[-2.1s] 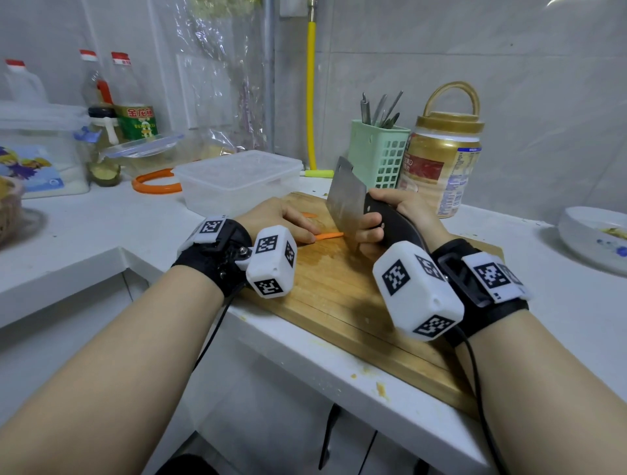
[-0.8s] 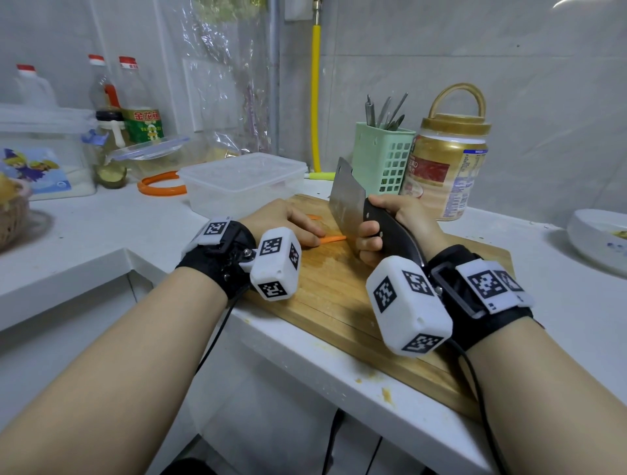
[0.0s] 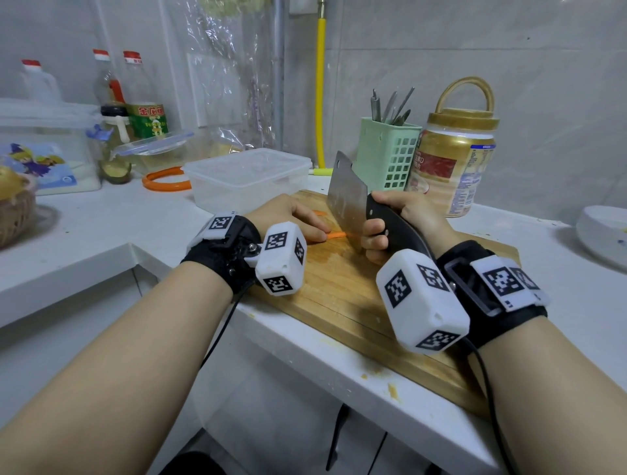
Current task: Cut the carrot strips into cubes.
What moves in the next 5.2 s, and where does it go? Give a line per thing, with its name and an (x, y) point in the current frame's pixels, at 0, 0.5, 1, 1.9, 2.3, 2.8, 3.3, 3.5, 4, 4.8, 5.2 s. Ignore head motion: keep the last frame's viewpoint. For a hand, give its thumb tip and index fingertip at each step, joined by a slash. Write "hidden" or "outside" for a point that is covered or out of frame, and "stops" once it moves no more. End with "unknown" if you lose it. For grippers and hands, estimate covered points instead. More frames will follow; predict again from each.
left hand: (324, 237)/(327, 230) (321, 240)/(333, 232) (323, 237)/(328, 230) (318, 238)/(319, 228) (320, 239)/(320, 227) (318, 238)/(319, 226) (312, 235)/(321, 226) (309, 239)/(316, 231) (321, 237)/(321, 230) (312, 236)/(320, 227) (317, 237)/(319, 227)

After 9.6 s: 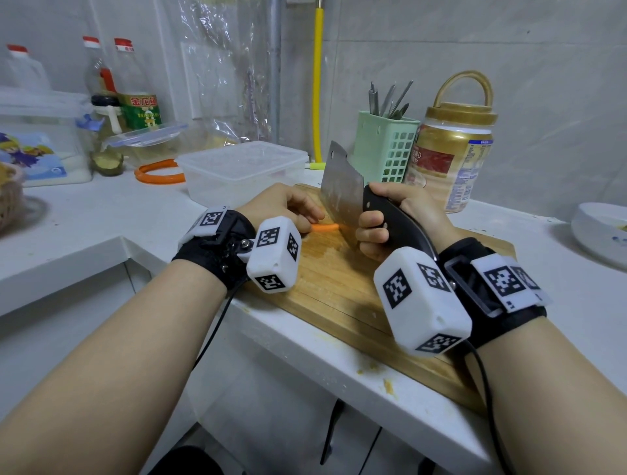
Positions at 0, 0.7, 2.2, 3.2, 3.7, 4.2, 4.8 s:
right hand: (366, 187)/(367, 209) (372, 191)/(372, 209) (370, 185)/(368, 206) (353, 189)/(352, 206) (375, 188)/(374, 208) (367, 189)/(367, 211) (357, 190)/(359, 207)

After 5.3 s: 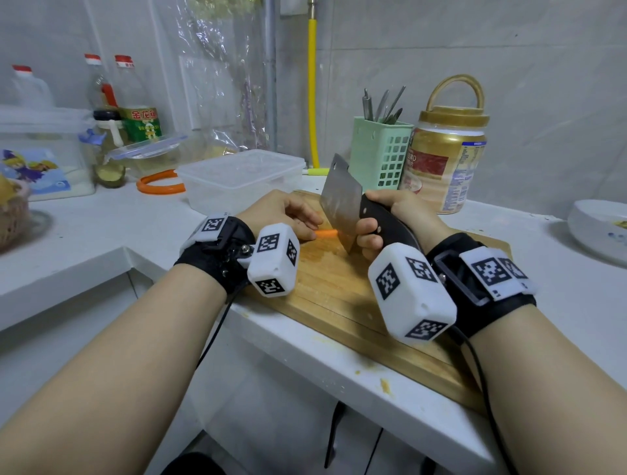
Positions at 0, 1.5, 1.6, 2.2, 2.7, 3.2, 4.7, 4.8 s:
carrot strip: (325, 233) (339, 234) stops
left hand: (309, 239)/(316, 225) (330, 237)/(336, 227) (329, 237)/(336, 227) (329, 238)/(333, 228) (329, 238)/(333, 227) (331, 237)/(332, 228) (337, 236)/(330, 226) (336, 237)/(331, 226)
right hand: (360, 195)/(359, 214) (362, 194)/(365, 215) (360, 194)/(364, 214) (371, 193)/(373, 215) (367, 190)/(371, 215) (361, 194)/(365, 218) stops

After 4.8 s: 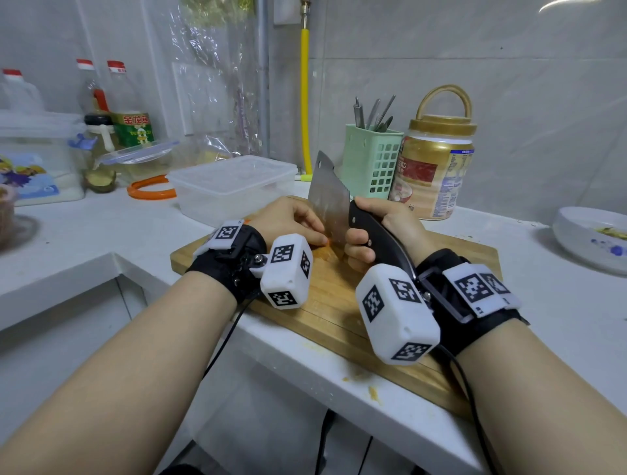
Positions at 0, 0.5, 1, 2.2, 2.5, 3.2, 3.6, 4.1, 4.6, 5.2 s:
cleaver with black handle: (335, 201) (335, 201) (331, 203) (342, 206) (340, 199) (331, 202) (327, 202) (342, 203) (339, 206) (354, 198)
carrot strip: hidden hidden hidden hidden hidden hidden hidden hidden (297, 218) (285, 201)
left hand: (327, 243)/(322, 233) (322, 247)/(325, 237) (317, 246)/(323, 235) (328, 248)/(327, 236) (327, 247)/(321, 237) (329, 245)/(322, 235) (326, 244)/(318, 235) (325, 239)/(321, 231) (279, 207)/(285, 200) (270, 209)/(280, 210)
right hand: (351, 201)/(352, 224) (348, 202)/(346, 224) (341, 202)/(339, 224) (355, 202)/(358, 222) (357, 198)/(359, 220) (340, 203)/(338, 222) (332, 203)/(328, 219) (359, 198)/(361, 220) (355, 201)/(353, 222) (366, 195)/(366, 217)

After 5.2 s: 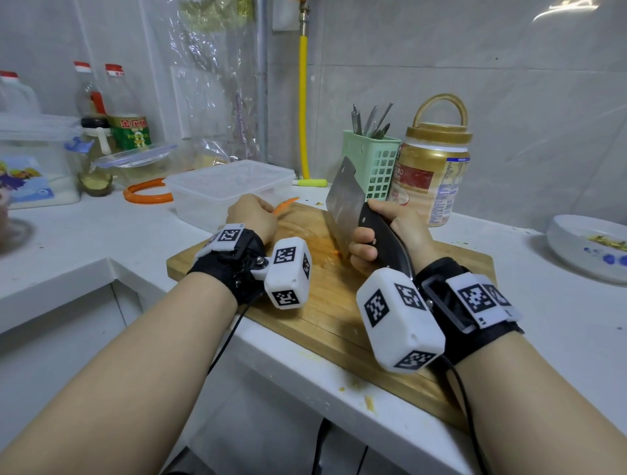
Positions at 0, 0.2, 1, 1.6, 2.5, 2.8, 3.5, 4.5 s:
cleaver with black handle: (351, 206) (339, 215) (359, 208) (343, 210) (342, 208) (341, 207) (346, 214) (334, 210)
carrot strip: (282, 207) (282, 199) (325, 237) (321, 239) stops
left hand: (267, 215)/(277, 215) (265, 210)/(271, 205) (311, 239)/(308, 239) (310, 240)/(313, 239) (315, 241)/(317, 240) (316, 241)/(317, 240) (309, 241)/(313, 239) (309, 242)/(315, 242)
right hand: (363, 203)/(363, 225) (355, 211)/(355, 231) (369, 203)/(366, 219) (353, 212)/(357, 230) (355, 206)/(354, 227) (351, 206)/(349, 227) (355, 206)/(355, 222) (346, 209)/(345, 224)

